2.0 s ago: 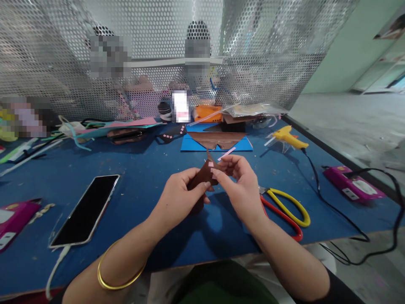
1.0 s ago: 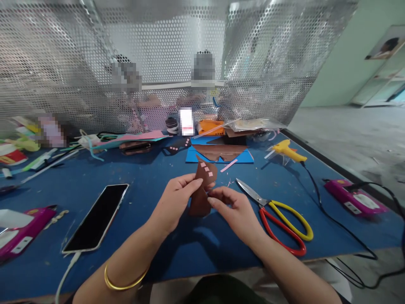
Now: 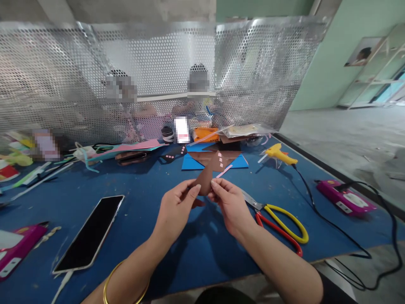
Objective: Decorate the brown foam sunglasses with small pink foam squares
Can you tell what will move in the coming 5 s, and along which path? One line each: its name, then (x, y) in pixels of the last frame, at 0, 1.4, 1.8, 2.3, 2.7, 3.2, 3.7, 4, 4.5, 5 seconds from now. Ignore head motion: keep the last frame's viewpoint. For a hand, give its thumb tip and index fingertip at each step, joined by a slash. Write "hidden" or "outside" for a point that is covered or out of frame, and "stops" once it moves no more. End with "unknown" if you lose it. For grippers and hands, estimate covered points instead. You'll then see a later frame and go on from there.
brown foam sunglasses: (209, 174) (217, 176) (213, 175) (217, 173) (214, 173) (206, 176) (202, 181) stops
yellow hot glue gun: (279, 154) (279, 154) (279, 154) (279, 154) (279, 154) (279, 154) (279, 154) (275, 152) (276, 150) (268, 170)
left hand: (203, 185)/(203, 181) (197, 180)/(198, 184) (193, 184)/(195, 185) (188, 182)/(188, 187) (196, 182)/(195, 187) (190, 181)/(190, 178) (183, 179)/(183, 176) (184, 180)/(186, 178) stops
right hand: (209, 180)/(210, 185) (214, 180)/(219, 182) (210, 180)/(214, 182) (213, 178)/(217, 179) (213, 177)/(217, 179) (205, 193)/(204, 189) (280, 158)/(287, 154) (284, 162)/(283, 158) (282, 157)/(285, 154) unknown

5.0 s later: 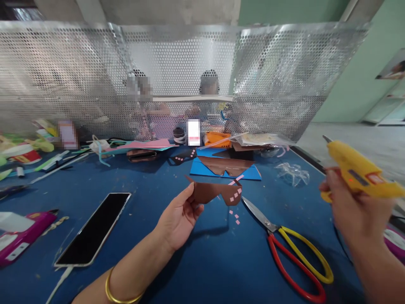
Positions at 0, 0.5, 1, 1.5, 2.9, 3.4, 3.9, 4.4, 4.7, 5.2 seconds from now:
brown foam sunglasses: (216, 192) (217, 193) (224, 200) (227, 202) stops
yellow hot glue gun: (289, 188) (269, 250) (234, 243) (233, 239) stops
left hand: (194, 185)/(196, 184) (195, 188)/(198, 186) (203, 193)/(206, 193) stops

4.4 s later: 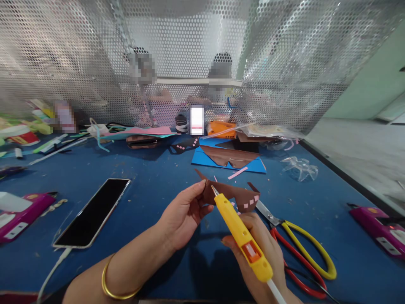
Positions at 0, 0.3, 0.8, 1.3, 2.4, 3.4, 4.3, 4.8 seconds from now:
yellow hot glue gun: (242, 236) (242, 236) (243, 235) (242, 234) (243, 235) (244, 236) (249, 240) (272, 249)
right hand: (226, 233)/(232, 227) (226, 234)/(232, 227) (226, 234)/(232, 229) (225, 232)/(234, 231) (226, 233)/(233, 233) (225, 233)/(233, 234) (230, 235)/(237, 231) (247, 235)/(252, 228)

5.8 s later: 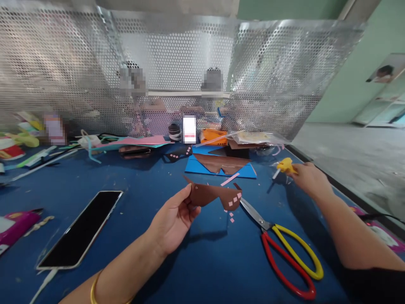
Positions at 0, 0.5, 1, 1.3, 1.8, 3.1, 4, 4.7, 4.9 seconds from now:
brown foam sunglasses: (215, 195) (208, 184) (207, 184) (207, 185) (208, 186) (212, 190) (205, 196) stops
yellow hot glue gun: (286, 166) (292, 173) stops
small pink foam square: (225, 210) (225, 210) (225, 210) (225, 210) (225, 210) (218, 213) (205, 194) stops
left hand: (191, 187)/(193, 185) (182, 181)/(184, 178) (183, 180)/(183, 178) (183, 180)/(183, 178) (184, 180)/(184, 178) (190, 184)/(192, 184) (195, 189)/(198, 189) stops
right hand: (288, 172)/(290, 172) (250, 207)/(248, 211) (229, 208)/(228, 211) (228, 208)/(227, 211) (232, 206)/(232, 211) (221, 212)/(223, 211) (210, 195)/(206, 195) stops

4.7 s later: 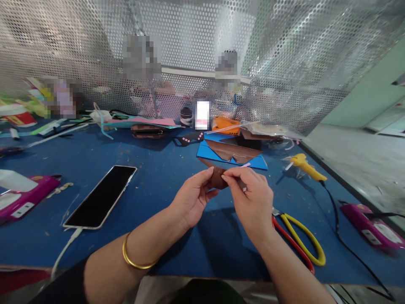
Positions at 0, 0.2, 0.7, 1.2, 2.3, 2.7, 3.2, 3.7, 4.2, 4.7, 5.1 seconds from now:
small pink foam square: (222, 176) (222, 176) (222, 193) (221, 209) (221, 209) (221, 209) (221, 209) (221, 209) (223, 222) (229, 281) (227, 233)
left hand: (212, 170)/(216, 171) (212, 170)/(215, 171) (212, 169)/(214, 170) (204, 164)/(207, 163) (206, 164)/(209, 164) stops
right hand: (227, 176)/(225, 178) (227, 175)/(225, 179) (233, 174)/(232, 171) (224, 211)/(223, 212) (226, 211)/(224, 215) (226, 206)/(224, 208) (225, 206)/(225, 208) (229, 206)/(225, 207) (240, 239)/(223, 222) (243, 285)/(229, 273) (247, 255)/(240, 258)

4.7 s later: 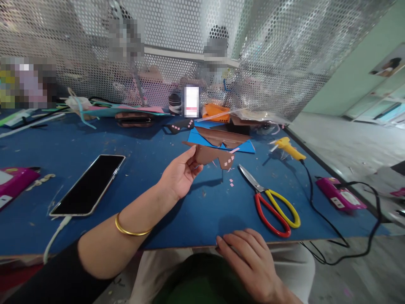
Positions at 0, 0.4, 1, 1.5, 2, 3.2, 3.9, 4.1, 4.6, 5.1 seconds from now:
small pink foam square: (217, 246) (214, 207) (211, 158) (213, 158) (212, 157) (218, 156) (213, 157) stops
left hand: (195, 148)/(196, 148) (197, 149)/(198, 149) (202, 153)/(206, 155) (201, 154)/(204, 155) (200, 154)/(203, 156) (211, 158)/(211, 150) (212, 161)/(206, 149) (213, 161)/(206, 151) (213, 161)/(207, 161) (213, 157)/(208, 162)
right hand: (230, 249)/(217, 241) (233, 225)/(227, 227) (215, 160)/(211, 161) (217, 162)/(212, 162) (214, 158)/(212, 162) (220, 157)/(217, 162) (216, 158)/(213, 163) stops

